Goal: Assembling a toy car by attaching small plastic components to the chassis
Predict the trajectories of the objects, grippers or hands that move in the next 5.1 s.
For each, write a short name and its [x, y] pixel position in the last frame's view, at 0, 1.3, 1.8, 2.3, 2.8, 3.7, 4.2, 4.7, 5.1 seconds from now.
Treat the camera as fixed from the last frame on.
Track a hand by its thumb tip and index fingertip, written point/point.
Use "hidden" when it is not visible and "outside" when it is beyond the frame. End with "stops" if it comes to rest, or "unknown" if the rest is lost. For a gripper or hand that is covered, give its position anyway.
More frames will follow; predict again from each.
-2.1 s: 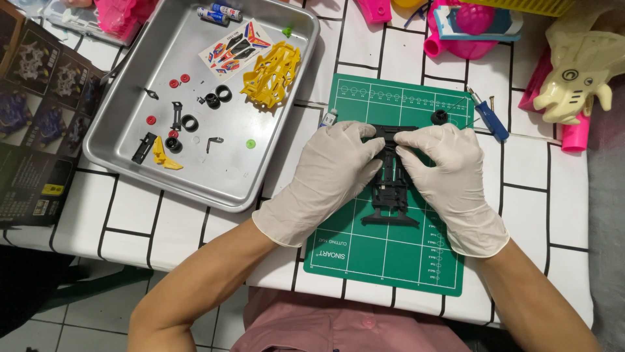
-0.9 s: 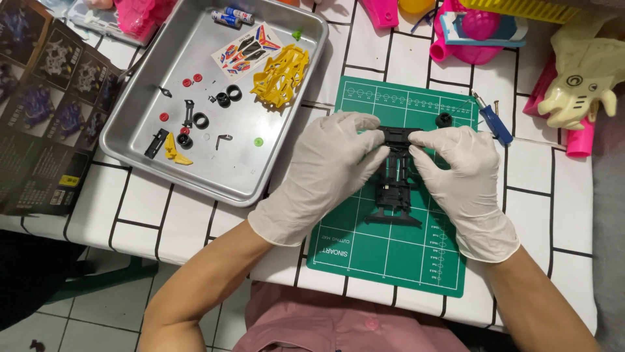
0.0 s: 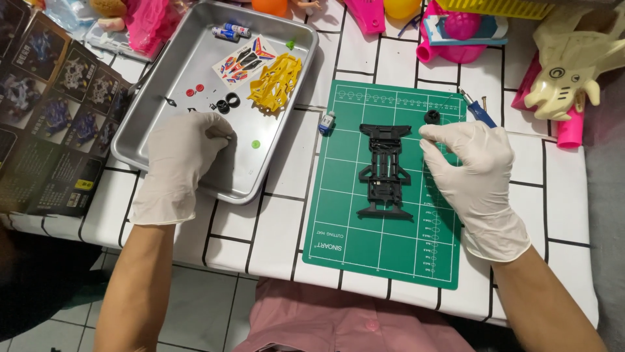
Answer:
small bent metal contact: hidden [403, 155] [404, 154] [406, 156] [406, 150] [383, 180] hidden hidden hidden
left hand: [222, 142]/[229, 135] [400, 160]/[411, 142] [401, 162]/[406, 143] [395, 160]/[397, 142] [396, 164]/[400, 146] [381, 212]/[389, 138] stops
right hand: [423, 138]/[423, 130] [405, 164]/[407, 149] [404, 159]/[407, 150] [402, 160]/[408, 150] [404, 159]/[409, 146] [393, 183]/[386, 180] [389, 174]/[383, 175] [390, 178]/[382, 177] [387, 184]/[383, 173]

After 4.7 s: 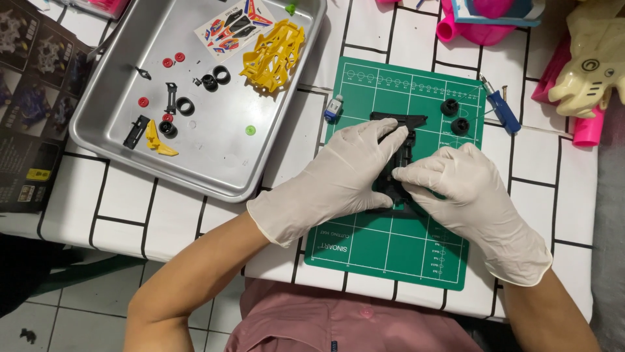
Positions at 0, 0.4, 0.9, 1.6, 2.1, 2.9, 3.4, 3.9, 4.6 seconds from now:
right hand: [405, 176]/[396, 175] [400, 182]/[397, 171] [399, 185]/[395, 164] [404, 188]/[396, 163] [419, 179]/[401, 163] [412, 198]/[391, 179] [414, 196]/[389, 181] [413, 196]/[391, 176] [410, 196]/[395, 177]

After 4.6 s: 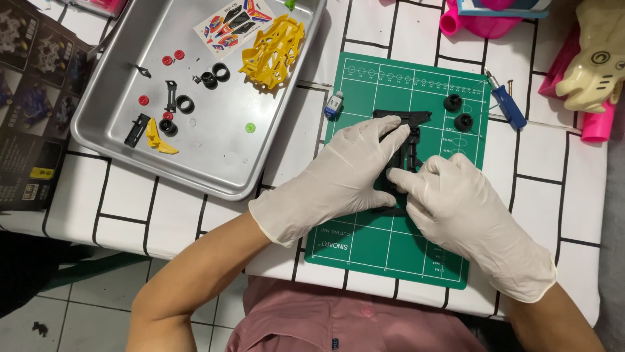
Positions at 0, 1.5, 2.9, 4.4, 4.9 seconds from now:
left hand: [391, 207]/[406, 128] [391, 208]/[406, 128] [392, 210]/[407, 127] [138, 117]/[143, 95] [120, 123]/[138, 107]
right hand: [413, 193]/[397, 174] [437, 179]/[415, 158] [443, 180]/[419, 163] [444, 175]/[559, 94] [464, 151]/[582, 83]

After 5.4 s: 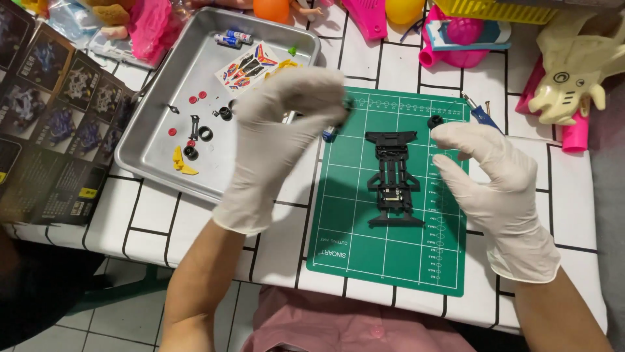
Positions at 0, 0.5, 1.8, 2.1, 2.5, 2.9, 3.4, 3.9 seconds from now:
black rectangular cover plate: [347, 105] [415, 145] [391, 142] stops
left hand: [348, 112]/[340, 80] [415, 141]/[408, 114] [375, 153]/[381, 137] [377, 157]/[381, 141] [378, 153]/[382, 142] stops
right hand: [435, 152]/[441, 137] [411, 175]/[421, 154] [410, 150]/[398, 146] [407, 147]/[399, 146] [407, 146]/[397, 143] [405, 146]/[398, 144] stops

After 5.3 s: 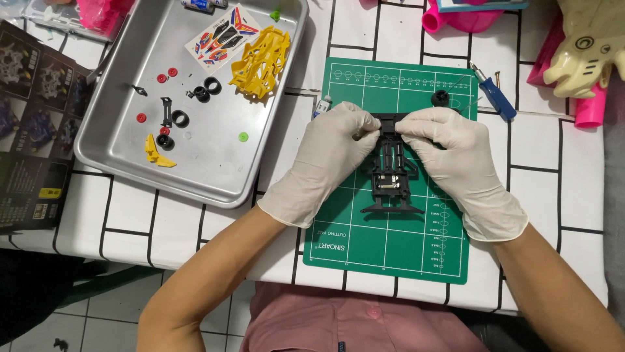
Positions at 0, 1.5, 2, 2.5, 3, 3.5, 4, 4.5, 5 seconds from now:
left hand: [374, 134]/[380, 129] [388, 139]/[378, 115] [390, 137]/[380, 116] [385, 138]/[377, 111] [382, 139]/[371, 109] [381, 141]/[370, 102] [383, 128]/[382, 100] [370, 107]/[351, 124] [263, 48]/[230, 95]
right hand: [403, 130]/[397, 129] [402, 145]/[411, 119] [409, 134]/[413, 116] [403, 135]/[410, 117] [412, 138]/[402, 124] [409, 139]/[400, 128] [417, 134]/[410, 118] [430, 136]/[431, 108] [444, 131]/[441, 114]

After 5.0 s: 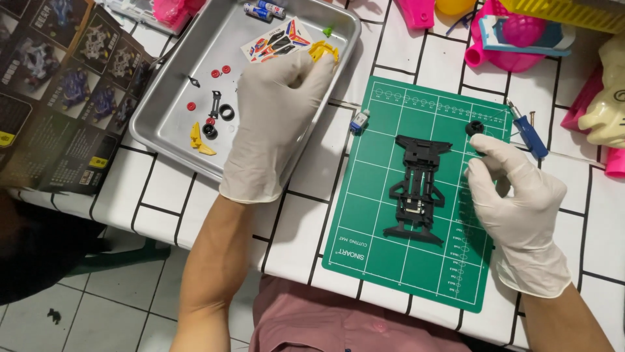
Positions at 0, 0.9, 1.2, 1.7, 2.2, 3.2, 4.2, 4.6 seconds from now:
black wheel hub: [251, 90] [249, 89] [246, 90] [239, 71] [239, 84] hidden [265, 114] [265, 114]
black wheel with metal axle: [484, 145] [484, 145] [484, 145] [484, 145] [484, 145] [484, 151] [443, 208] [440, 213]
left hand: [326, 57]/[290, 94] [245, 98]/[247, 79] [248, 101]/[248, 86] [245, 81]/[242, 58] [241, 96]/[248, 80] [287, 133]/[287, 131] [391, 190]/[412, 201] [387, 187]/[411, 198]
right hand: [478, 157]/[479, 141] [505, 150]/[503, 132] [507, 150]/[503, 132] [573, 132]/[570, 114] [498, 144]/[510, 119] [496, 145]/[493, 139] [465, 210]/[451, 208] [462, 219]/[447, 213]

